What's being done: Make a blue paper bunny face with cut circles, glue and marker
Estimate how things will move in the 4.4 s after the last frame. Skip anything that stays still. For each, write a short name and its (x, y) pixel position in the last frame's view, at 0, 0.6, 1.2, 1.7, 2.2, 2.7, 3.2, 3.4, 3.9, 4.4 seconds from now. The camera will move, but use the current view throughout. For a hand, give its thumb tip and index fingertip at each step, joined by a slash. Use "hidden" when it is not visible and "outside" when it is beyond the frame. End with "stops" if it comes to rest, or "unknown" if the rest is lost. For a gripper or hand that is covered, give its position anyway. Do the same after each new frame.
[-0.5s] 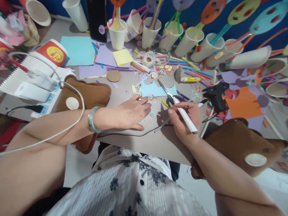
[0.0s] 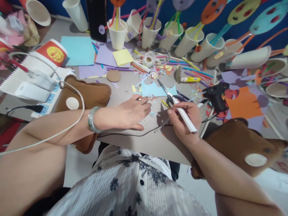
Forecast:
white marker pen: (185, 118) (184, 118) (184, 118) (184, 118) (183, 119) (181, 120) (176, 120) (176, 120) (174, 121) (172, 121)
left hand: (142, 128)/(143, 114) (142, 128)/(143, 114) (142, 128)/(144, 114) (141, 129)/(144, 114) (141, 128)/(148, 112) (141, 130)/(147, 117) (141, 129)/(155, 114) (140, 129)/(147, 117) stops
right hand: (168, 111)/(173, 106) (167, 110)/(173, 107) (168, 110)/(173, 106) (172, 109)/(173, 106) (174, 111)/(170, 107) (166, 113)/(167, 111) (163, 114)/(165, 114) (162, 114)/(165, 114) (161, 116)/(163, 116) (160, 116)/(161, 115)

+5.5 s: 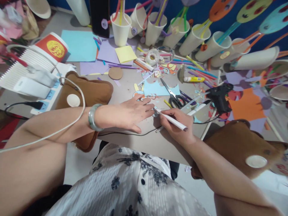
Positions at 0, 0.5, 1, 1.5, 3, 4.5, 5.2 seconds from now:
white marker pen: (172, 120) (172, 120) (176, 121) (177, 121) (175, 120) (175, 120) (182, 120)
right hand: (160, 115)/(161, 114) (160, 115)/(161, 115) (163, 115)/(164, 114) (164, 116)/(166, 116) (163, 114)/(164, 115) (163, 115)/(165, 116) (168, 113)/(171, 111)

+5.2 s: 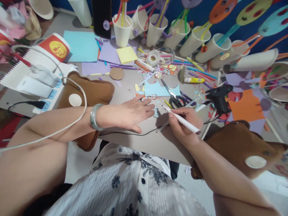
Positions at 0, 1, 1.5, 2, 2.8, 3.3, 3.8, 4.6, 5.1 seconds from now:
white marker pen: (183, 121) (202, 114) (188, 115) (178, 118) (163, 129) (165, 136) (167, 138) (168, 123) (144, 94)
pink marker cap: hidden (139, 115) (150, 110) (153, 113) (149, 127) hidden hidden hidden hidden
left hand: (140, 130)/(150, 116) (139, 113)/(136, 115) (155, 111)/(149, 109) (154, 114)/(152, 114) (165, 136)/(154, 127) (161, 156)/(156, 141) (164, 152)/(155, 141) (157, 125)/(156, 118) (138, 96)/(135, 92)
right hand: (168, 113)/(171, 111) (191, 109)/(196, 94) (177, 111)/(178, 112) (168, 117)/(170, 116) (159, 131)/(160, 130) (154, 140)/(163, 139) (153, 141)/(164, 139) (161, 121)/(163, 123) (168, 111)/(169, 104)

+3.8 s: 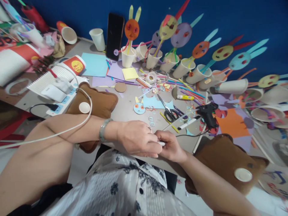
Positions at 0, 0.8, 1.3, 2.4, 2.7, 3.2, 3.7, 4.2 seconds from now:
white marker pen: (161, 144) (159, 127) (139, 101) (126, 105) stops
left hand: (156, 156)/(150, 147) (153, 134)/(152, 127) (137, 107)/(135, 103) (148, 90)/(144, 94) (145, 91)/(143, 93) (144, 91)/(145, 93) (148, 92)/(146, 94) (162, 93)/(163, 93)
right hand: (148, 146)/(158, 146) (156, 130)/(158, 132) (162, 122)/(163, 115) (160, 126)/(158, 127) (161, 133)/(161, 137) (199, 95)/(199, 96) (199, 91)/(198, 93) (191, 84)/(191, 88)

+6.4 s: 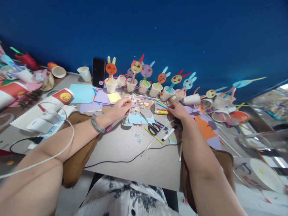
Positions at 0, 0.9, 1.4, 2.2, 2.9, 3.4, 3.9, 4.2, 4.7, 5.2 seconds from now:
white plastic straw: hidden (165, 102) (164, 99) (161, 99) (175, 98) (177, 96) (176, 97) (176, 96) (172, 98) (176, 96)
right hand: (168, 108)/(168, 108) (166, 103)/(167, 109) (166, 105)/(167, 102) (166, 106)/(166, 107) (168, 103)/(169, 104) (168, 103)/(169, 104) (164, 104)/(167, 104) (163, 102)/(163, 101) (162, 102)/(163, 102) (172, 94)/(166, 97)

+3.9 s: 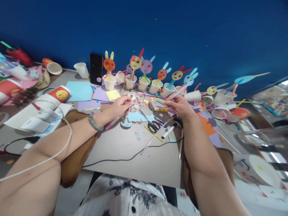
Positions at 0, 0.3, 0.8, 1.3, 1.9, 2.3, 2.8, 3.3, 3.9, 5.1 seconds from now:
white plastic straw: (177, 94) (177, 93) (172, 95) (177, 93) (180, 90) (179, 90) (180, 86) (174, 92) hidden hidden
right hand: (164, 101)/(168, 101) (163, 99)/(164, 98) (162, 99)/(163, 99) (173, 90)/(166, 94) (171, 92)/(167, 92) (170, 93)/(166, 93) (170, 93)/(168, 93) (169, 98)/(168, 96) (174, 104)/(173, 103) (164, 103)/(163, 102)

